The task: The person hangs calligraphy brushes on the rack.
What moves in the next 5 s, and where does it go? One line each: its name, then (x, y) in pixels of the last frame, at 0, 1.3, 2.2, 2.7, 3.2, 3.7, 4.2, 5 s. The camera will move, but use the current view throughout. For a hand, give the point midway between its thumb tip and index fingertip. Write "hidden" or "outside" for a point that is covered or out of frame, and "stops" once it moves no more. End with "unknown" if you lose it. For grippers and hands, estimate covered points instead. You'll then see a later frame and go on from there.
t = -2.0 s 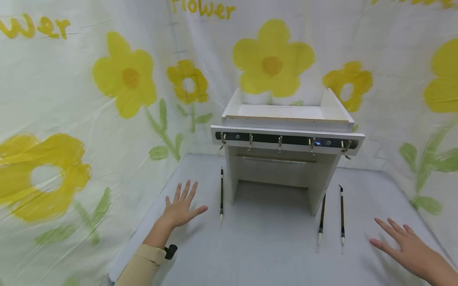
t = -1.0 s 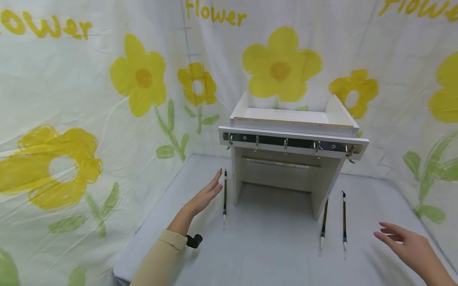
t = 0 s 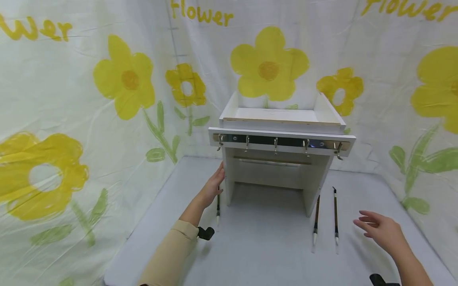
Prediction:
brown calligraphy brush with white tip: (336, 218) (336, 218) (338, 218) (340, 216) (344, 210) (347, 204) (351, 194) (339, 193)
right hand: (354, 215) (335, 216) (334, 220) (338, 218) (340, 212) (341, 204) (342, 197) (328, 199)

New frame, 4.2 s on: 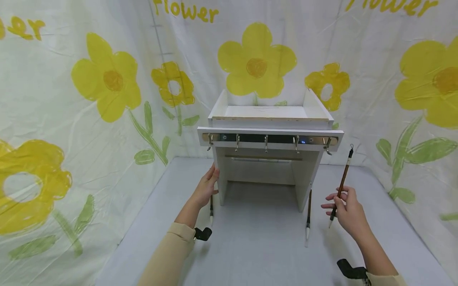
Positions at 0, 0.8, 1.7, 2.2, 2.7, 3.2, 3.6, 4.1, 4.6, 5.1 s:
brown calligraphy brush with white tip: (341, 188) (329, 188) (308, 194) (300, 198) (299, 197) (298, 197) (297, 192) (293, 186) (289, 183) (289, 183)
right hand: (332, 192) (319, 194) (299, 200) (292, 203) (292, 204) (290, 203) (289, 198) (287, 193) (290, 194) (303, 191)

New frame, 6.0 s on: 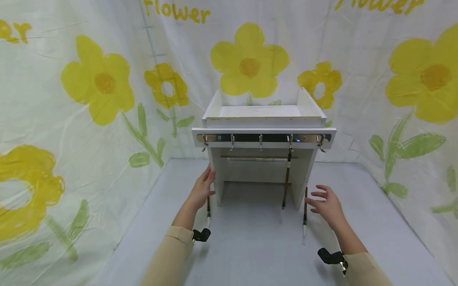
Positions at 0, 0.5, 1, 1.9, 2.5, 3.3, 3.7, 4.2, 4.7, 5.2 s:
dark brown calligraphy brush with thick white tip: (306, 212) (306, 212) (306, 212) (312, 209) (319, 203) (324, 194) (325, 191) (329, 188) (326, 190) (313, 191)
right hand: (308, 192) (306, 199) (304, 202) (308, 204) (314, 195) (318, 186) (315, 181) (316, 179) (309, 183) (296, 186)

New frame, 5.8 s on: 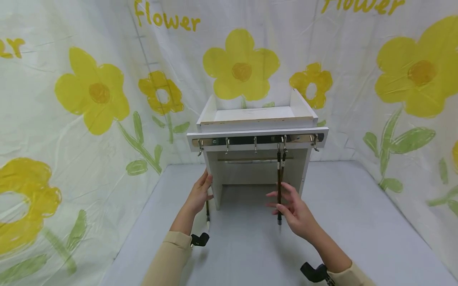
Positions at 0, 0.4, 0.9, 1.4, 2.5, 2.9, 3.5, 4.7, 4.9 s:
dark brown calligraphy brush with thick white tip: (279, 193) (271, 199) (266, 200) (264, 198) (265, 196) (265, 196) (263, 193) (248, 187) (248, 187)
right hand: (273, 195) (265, 200) (259, 201) (260, 199) (262, 197) (262, 198) (259, 196) (285, 183) (294, 179)

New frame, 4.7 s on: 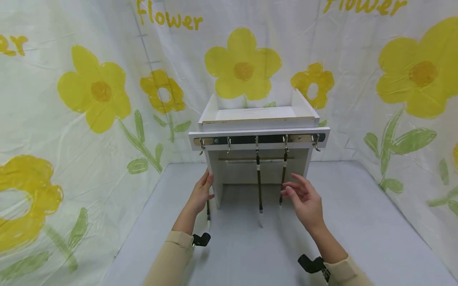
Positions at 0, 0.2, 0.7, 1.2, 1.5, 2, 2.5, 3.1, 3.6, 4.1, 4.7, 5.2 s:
left hand: (208, 170) (209, 170) (208, 170) (208, 170) (209, 170) (208, 170) (197, 173) (199, 188) (204, 197) (204, 202) (197, 199) (199, 200)
right hand: (286, 182) (295, 179) (311, 171) (308, 167) (305, 169) stops

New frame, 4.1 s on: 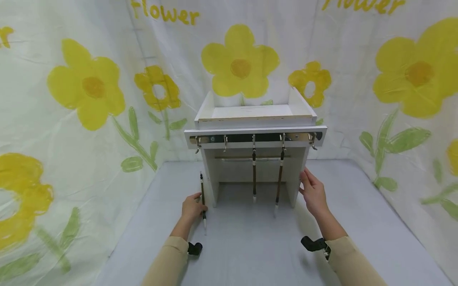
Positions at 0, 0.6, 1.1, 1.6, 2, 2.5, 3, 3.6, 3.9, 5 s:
olive-brown calligraphy brush with white tip: (203, 202) (199, 203) (197, 200) (195, 194) (194, 192) (188, 189) (198, 188) (211, 189) (217, 195) (225, 196)
left hand: (200, 201) (193, 198) (195, 199) (195, 192) (195, 193) (191, 190) (200, 190) (214, 194) (219, 197) (225, 199)

